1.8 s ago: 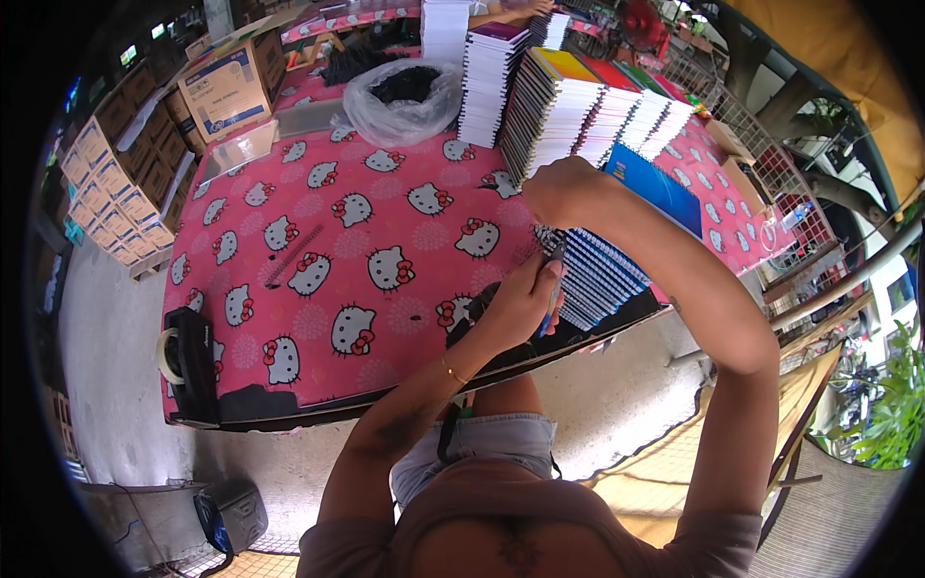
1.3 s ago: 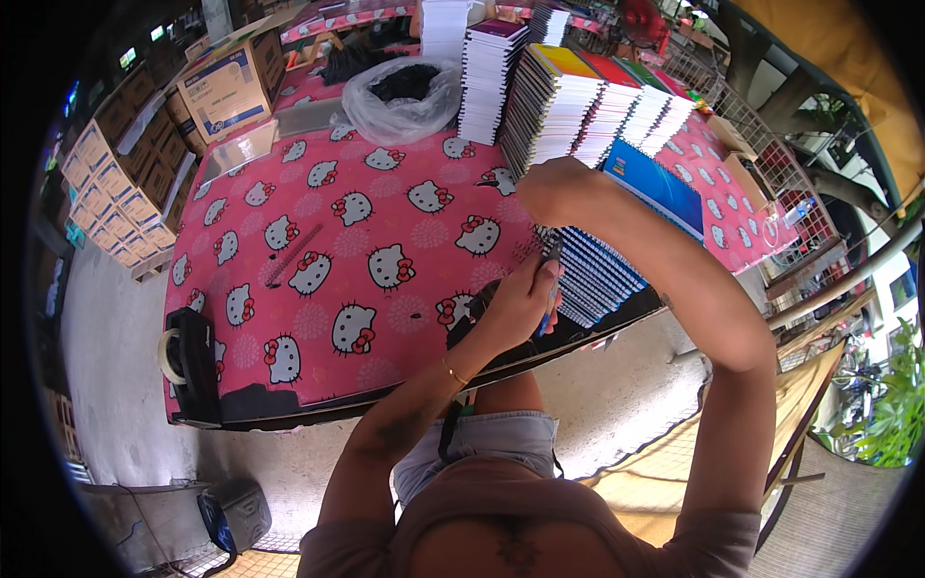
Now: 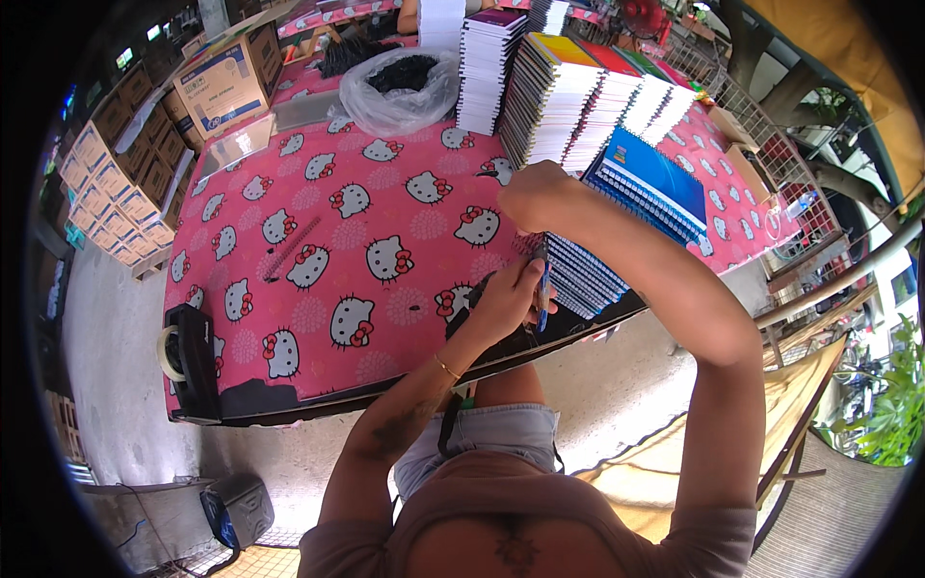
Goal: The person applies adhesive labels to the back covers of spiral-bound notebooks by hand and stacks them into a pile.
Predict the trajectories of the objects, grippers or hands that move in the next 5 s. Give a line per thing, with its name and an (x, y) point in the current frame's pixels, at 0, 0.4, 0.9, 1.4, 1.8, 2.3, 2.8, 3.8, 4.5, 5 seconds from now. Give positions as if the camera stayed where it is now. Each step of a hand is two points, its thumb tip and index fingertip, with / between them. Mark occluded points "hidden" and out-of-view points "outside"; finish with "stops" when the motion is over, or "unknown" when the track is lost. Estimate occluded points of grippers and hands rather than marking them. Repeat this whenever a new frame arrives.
blue-handled cutting pliers: (543, 285) (544, 298) (539, 294) (537, 293) (540, 296) (539, 296) (534, 294) (535, 305) stops
left hand: (537, 260)/(546, 272) (544, 272)/(549, 283) (542, 270)/(545, 283) (539, 265)/(545, 277) (539, 272)/(543, 283) (543, 274)/(547, 287) (537, 271)/(542, 284) (534, 283)/(540, 296) (529, 285)/(536, 301) (530, 291)/(537, 305)
right hand: (532, 219)/(530, 217) (535, 219)/(526, 217) (537, 226)/(533, 226) (535, 232)/(529, 231) (532, 235)/(526, 234) (534, 237)/(529, 235) (532, 239)/(526, 235) (523, 243)/(522, 242) stops

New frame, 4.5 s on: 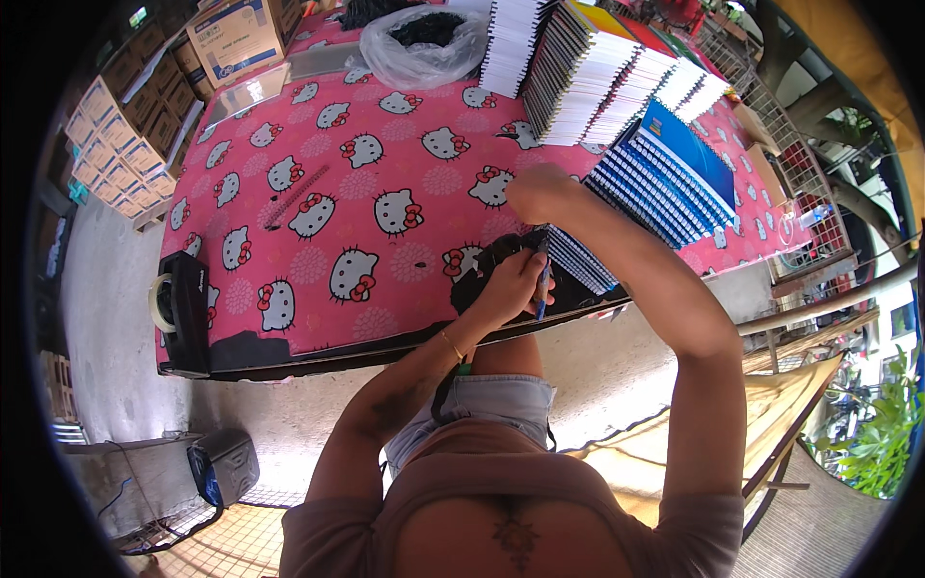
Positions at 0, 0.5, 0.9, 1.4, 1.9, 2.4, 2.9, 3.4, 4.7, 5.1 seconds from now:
blue-handled cutting pliers: (542, 276) (543, 279) (541, 277) (542, 277) (543, 281) (544, 285) (544, 284) (540, 284) (424, 215) (607, 205)
left hand: (542, 253)/(547, 270) (542, 258)/(547, 274) (545, 254)/(549, 268) (543, 252)/(547, 268) (538, 253)/(547, 273) (537, 260)/(547, 280) (535, 260)/(547, 278) (537, 261)/(545, 280) (407, 204)/(420, 196) (591, 179)/(607, 195)
right hand: (533, 209)/(531, 208) (533, 212)/(531, 210) (536, 222)/(530, 215) (533, 226)/(530, 224) (526, 225)/(522, 224) (522, 226)/(517, 223) (523, 230)/(517, 230) (519, 227)/(510, 222) (691, 202)/(690, 121) (646, 175)/(625, 124)

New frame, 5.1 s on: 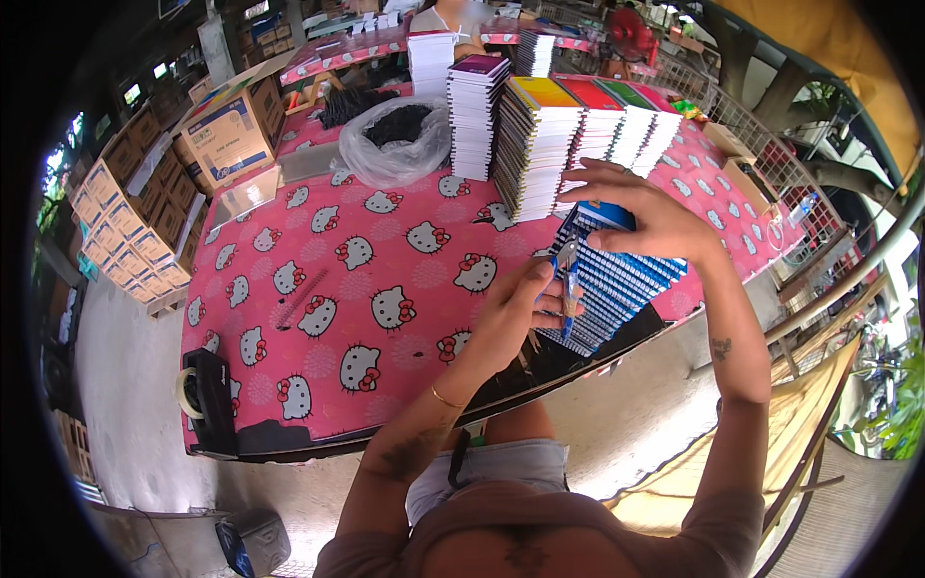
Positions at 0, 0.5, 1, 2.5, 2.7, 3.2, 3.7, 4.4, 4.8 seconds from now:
blue-handled cutting pliers: (565, 280) (564, 248) (551, 279) (545, 282) (539, 284) (536, 270) (537, 267) (537, 278) (540, 295)
left hand: (544, 262)/(567, 269) (555, 271)/(556, 247) (531, 260)/(548, 274) (529, 275)/(544, 274) (527, 271)/(540, 273) (531, 279)/(534, 257) (527, 279)/(529, 253) (530, 279)/(531, 269) (524, 285)/(540, 286)

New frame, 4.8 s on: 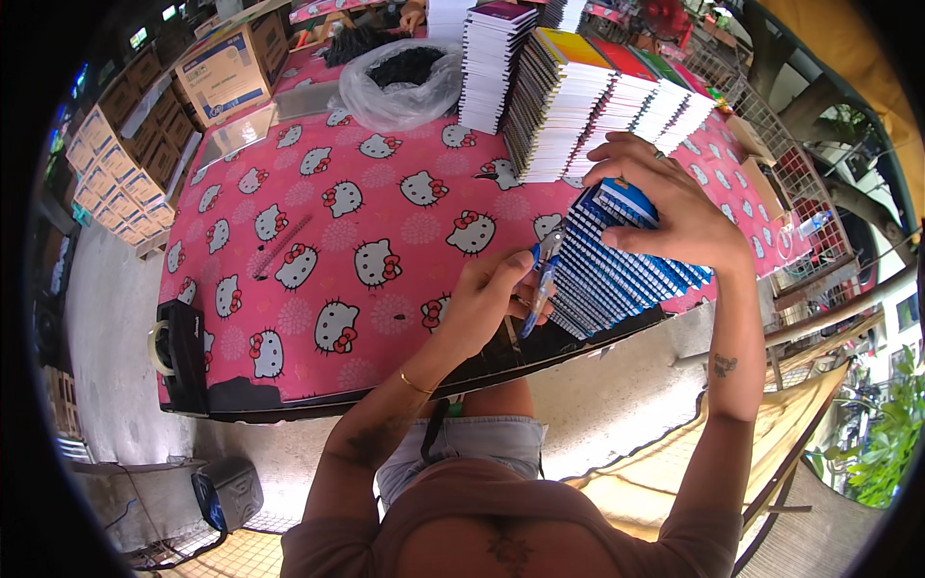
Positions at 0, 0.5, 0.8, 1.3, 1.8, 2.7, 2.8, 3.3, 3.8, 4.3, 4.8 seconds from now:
blue-handled cutting pliers: (542, 272) (535, 278) (540, 280) (534, 281) (533, 280) (530, 284) (533, 284) (529, 279) (528, 292) (523, 295) (519, 301)
left hand: (526, 258)/(542, 261) (514, 262)/(537, 271) (518, 262)/(539, 270) (521, 267)/(533, 274) (516, 260)/(535, 271) (519, 270)/(532, 276) (514, 266)/(533, 282) (522, 274)/(523, 275) (516, 276)/(527, 283) (505, 278)/(521, 290) (507, 286)/(520, 301)

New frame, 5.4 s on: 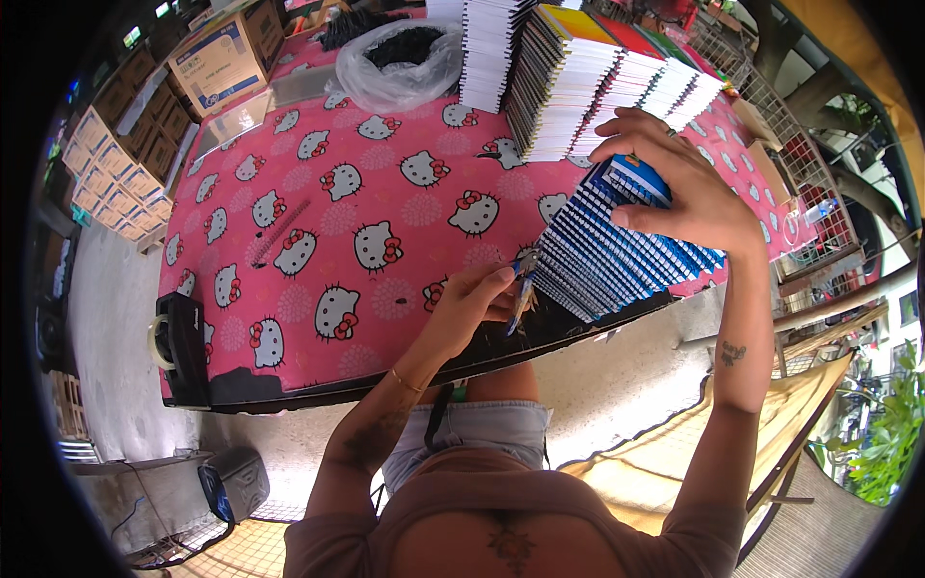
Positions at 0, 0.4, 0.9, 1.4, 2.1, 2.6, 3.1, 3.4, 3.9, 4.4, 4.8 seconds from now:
blue-handled cutting pliers: (522, 282) (520, 270) (514, 284) (521, 288) (524, 294) (521, 294) (517, 296) (514, 281) (518, 300) (514, 301) (508, 302)
left hand: (503, 269)/(521, 284) (517, 274)/(524, 276) (508, 276)/(520, 288) (507, 271)/(525, 280) (508, 279)/(525, 290) (511, 282)/(524, 288) (507, 280)/(522, 290) (516, 285)/(512, 280) (505, 280)/(519, 295) (503, 281)/(515, 296) (506, 288)/(511, 297)

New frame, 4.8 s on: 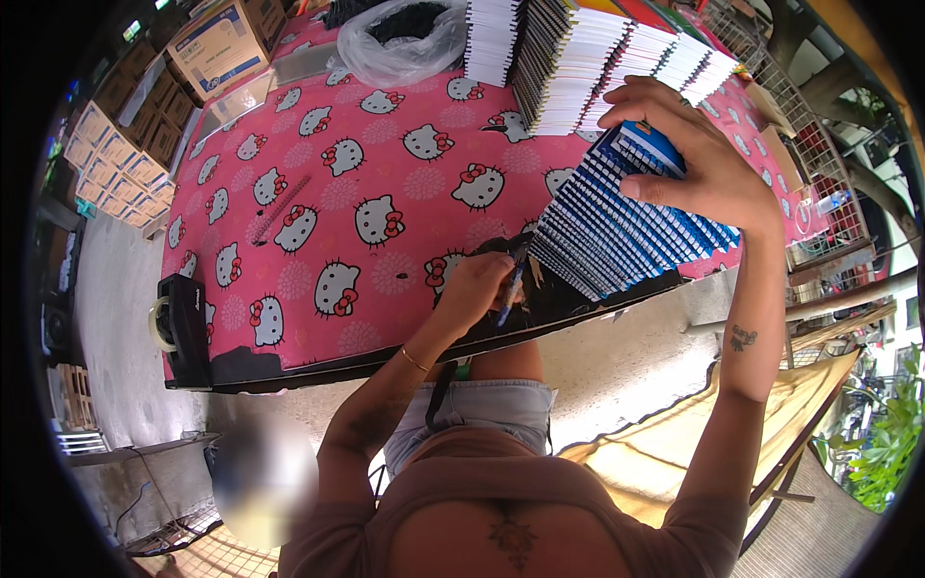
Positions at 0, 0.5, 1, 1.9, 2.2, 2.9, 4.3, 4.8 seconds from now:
blue-handled cutting pliers: (512, 277) (519, 263) (517, 259) (507, 287) (510, 280) (501, 283) (496, 285) (495, 287)
left hand: (509, 263)/(515, 273) (518, 265)/(515, 269) (515, 265)/(504, 263) (509, 266)/(511, 277) (502, 261)/(512, 279) (497, 260)/(506, 278) (493, 261)/(497, 275) (496, 264)/(497, 280)
right hand: (629, 185)/(615, 122) (628, 183)/(614, 120) (628, 183)/(613, 122) (627, 181)/(615, 122) (626, 181)/(612, 120) (634, 178)/(614, 113) (631, 172)/(606, 102) (649, 185)/(619, 110)

